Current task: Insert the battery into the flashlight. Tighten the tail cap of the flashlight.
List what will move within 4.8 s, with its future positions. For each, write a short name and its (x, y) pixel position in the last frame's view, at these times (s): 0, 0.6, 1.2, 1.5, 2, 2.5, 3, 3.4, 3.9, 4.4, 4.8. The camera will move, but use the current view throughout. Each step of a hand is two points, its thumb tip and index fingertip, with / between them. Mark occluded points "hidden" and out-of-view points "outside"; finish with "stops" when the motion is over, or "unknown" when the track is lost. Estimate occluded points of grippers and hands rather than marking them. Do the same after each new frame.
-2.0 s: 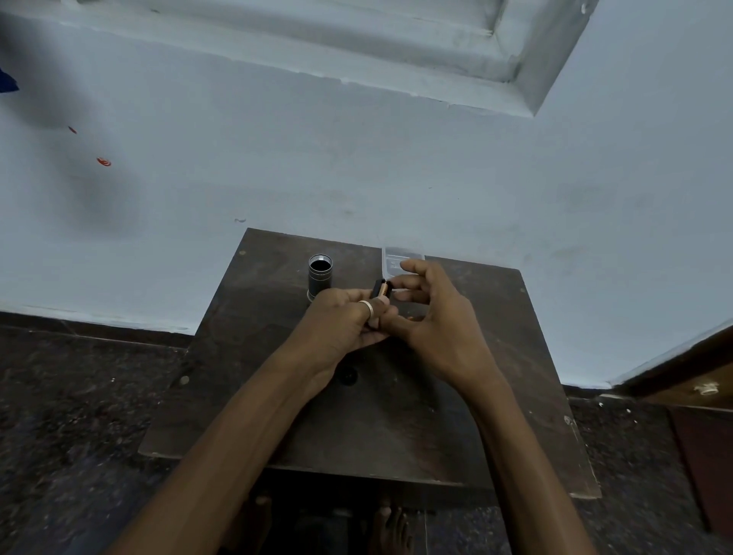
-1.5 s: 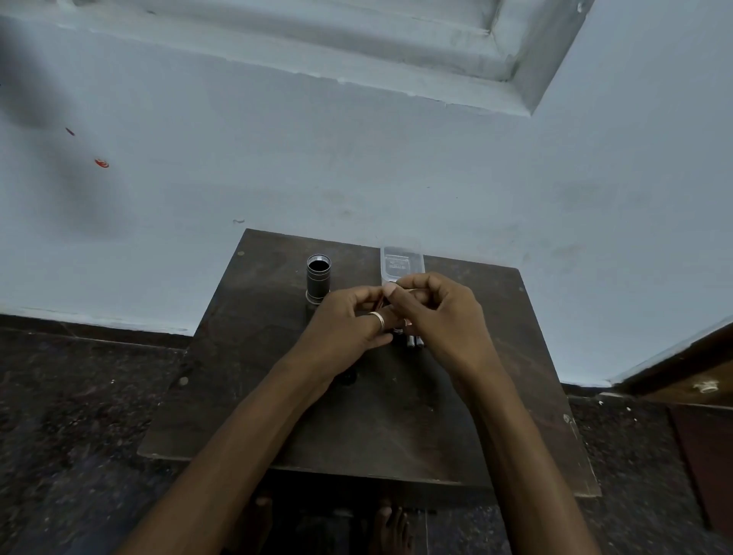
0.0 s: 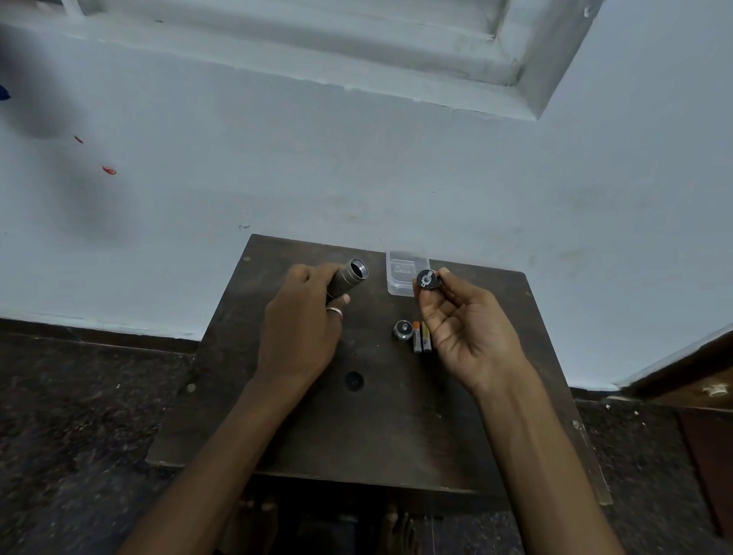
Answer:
silver flashlight: (341, 283) (356, 292) (356, 293) (357, 289) (357, 288) (357, 289) (359, 290) (361, 297) stops
black battery holder with batteries: (428, 280) (399, 277) (392, 273) hidden hidden hidden hidden hidden hidden hidden hidden
flashlight tail cap: (403, 331) (403, 331) (403, 331) (403, 331) (401, 326) (413, 278) (411, 279) (395, 292) (393, 297) (402, 301) (395, 298)
left hand: (341, 295)/(344, 269) (355, 302)/(364, 265) (358, 302)/(362, 270) (357, 301)/(361, 271) (356, 300)/(357, 269) (356, 300)/(358, 268) (357, 301)/(361, 273) (354, 307)/(365, 279) (350, 308)/(366, 280) (355, 314)/(375, 278) (345, 312)/(370, 276)
right hand: (435, 273)/(428, 274) (419, 269)/(419, 267) (400, 273)/(405, 260) (407, 277)/(404, 270) (397, 335)/(403, 321) (411, 291)/(411, 263) (412, 289)/(409, 263) (398, 306)/(395, 277) (394, 301)/(391, 285) (408, 265)/(416, 325) (388, 302)/(394, 296)

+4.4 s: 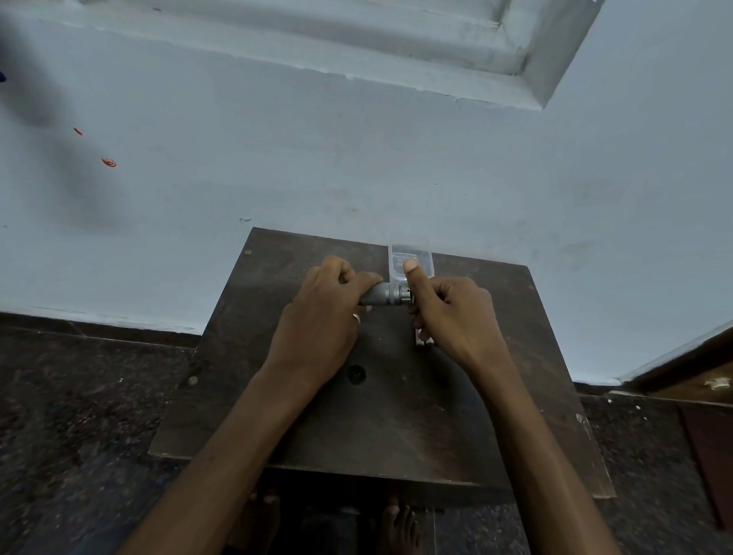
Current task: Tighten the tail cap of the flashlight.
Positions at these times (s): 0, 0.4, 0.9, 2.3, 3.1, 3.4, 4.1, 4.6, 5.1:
flashlight tail cap: (404, 294) (397, 290) (403, 296) (396, 293) (391, 286) (398, 291) (391, 289) (390, 285) (395, 290)
left hand: (357, 307)/(378, 271) (347, 305)/(372, 269) (350, 308)/(377, 270) (348, 301)/(370, 267) (342, 299)/(364, 266) (351, 303)/(371, 270) (344, 298)/(366, 266) (343, 298)/(363, 267) (355, 301)/(370, 269)
right hand: (410, 257)/(418, 318) (391, 295)/(396, 289) (412, 258)/(411, 329) (392, 286)/(395, 308) (386, 293)/(389, 289) (397, 266)/(408, 316) (391, 277)/(400, 309) (386, 299)/(386, 278) (398, 267)/(402, 316)

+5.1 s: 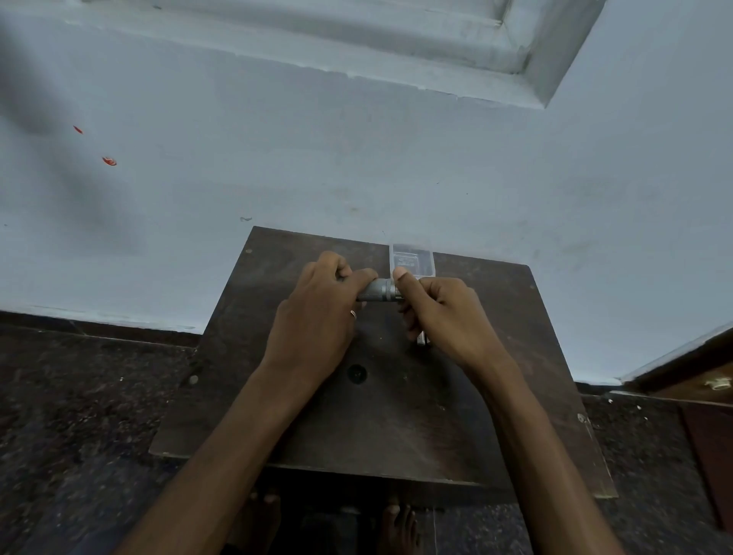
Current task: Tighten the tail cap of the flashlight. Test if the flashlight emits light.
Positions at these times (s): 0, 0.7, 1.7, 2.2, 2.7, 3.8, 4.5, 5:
silver flashlight: (369, 289) (364, 288) (369, 293) (370, 287) (381, 279) (407, 268) (448, 263) (449, 258)
flashlight tail cap: (396, 289) (391, 286) (392, 292) (392, 285) hidden (450, 258) (492, 255) (493, 248)
left hand: (356, 301)/(371, 268) (346, 298)/(364, 267) (360, 298)/(372, 271) (359, 296)/(373, 266) (365, 267)/(359, 278) (278, 212)/(326, 241) (236, 206)/(315, 229) (244, 208)/(323, 230)
right hand: (399, 266)/(404, 316) (387, 289)/(392, 296) (392, 274)/(402, 311) (390, 268)/(389, 301) (421, 257)/(404, 273) (426, 249)/(441, 253) (472, 245)/(482, 248) (473, 242)/(489, 243)

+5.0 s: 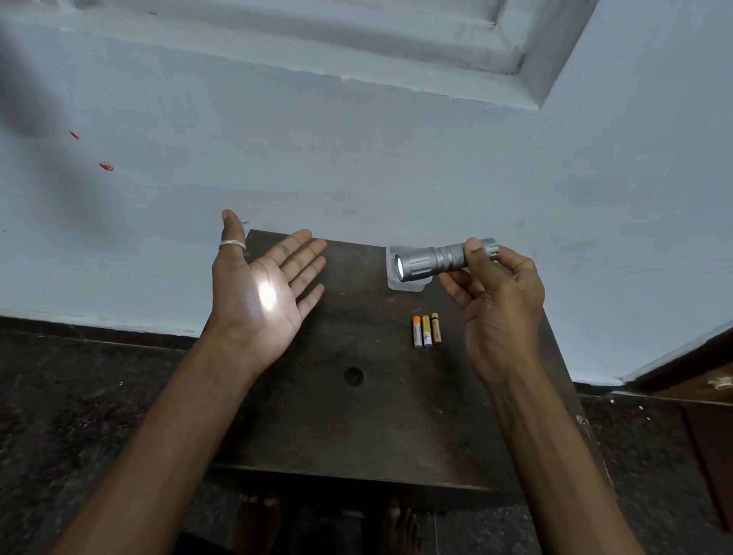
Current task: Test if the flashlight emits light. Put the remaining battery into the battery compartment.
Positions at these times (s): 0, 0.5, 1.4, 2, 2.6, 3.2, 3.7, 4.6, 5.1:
silver flashlight: (444, 260) (439, 258) (428, 252) (432, 244) (423, 263) (429, 258) (430, 258) (369, 270) (297, 224)
flashlight tail cap: (489, 249) (485, 248) (474, 251) (471, 252) (461, 241) (475, 247) (477, 247) (396, 242) (304, 198)
left hand: (238, 211)/(318, 232) (237, 211)/(321, 232) (238, 212)/(305, 233) (231, 215)/(291, 236) (233, 213)/(295, 236) (235, 210)/(304, 233) (227, 208)/(307, 230) (367, 299)/(369, 266) (284, 252)/(292, 229)
right hand: (468, 243)/(484, 244) (464, 242)/(472, 245) (450, 243)/(466, 240) (439, 250)/(473, 241) (440, 244)/(476, 227) (455, 238)/(470, 245) (458, 240)/(470, 250) (370, 266)/(385, 249) (287, 242)/(294, 238)

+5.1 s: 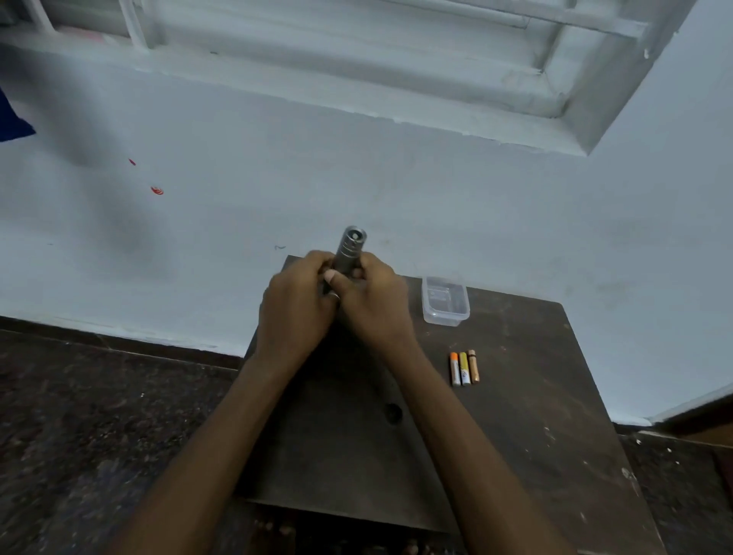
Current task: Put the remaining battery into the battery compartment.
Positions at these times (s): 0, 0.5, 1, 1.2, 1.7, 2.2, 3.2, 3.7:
silver flashlight: (345, 259) (310, 239) stops
flashlight tail cap: (355, 236) (310, 217) stops
silver battery with orange tip: (455, 368) (455, 368) (455, 368) (455, 368) (453, 356) (449, 291) hidden hidden
pair of yellow and copper batteries: (470, 367) (470, 367) (470, 367) (470, 367) (470, 361) (486, 293) (440, 298) (448, 292)
left hand: (328, 284)/(336, 262) (304, 262)/(305, 252) (375, 332)/(370, 316) (445, 359)/(438, 350) (443, 358)/(432, 355) (429, 279)/(431, 265) (419, 288)/(425, 288) (420, 275)/(412, 266)
right hand: (331, 274)/(337, 270) (304, 256)/(312, 251) (420, 310)/(420, 314) (474, 339)/(484, 363) (476, 365)/(485, 368) (497, 295)/(493, 295) (456, 288)/(453, 282) (470, 282)/(472, 275)

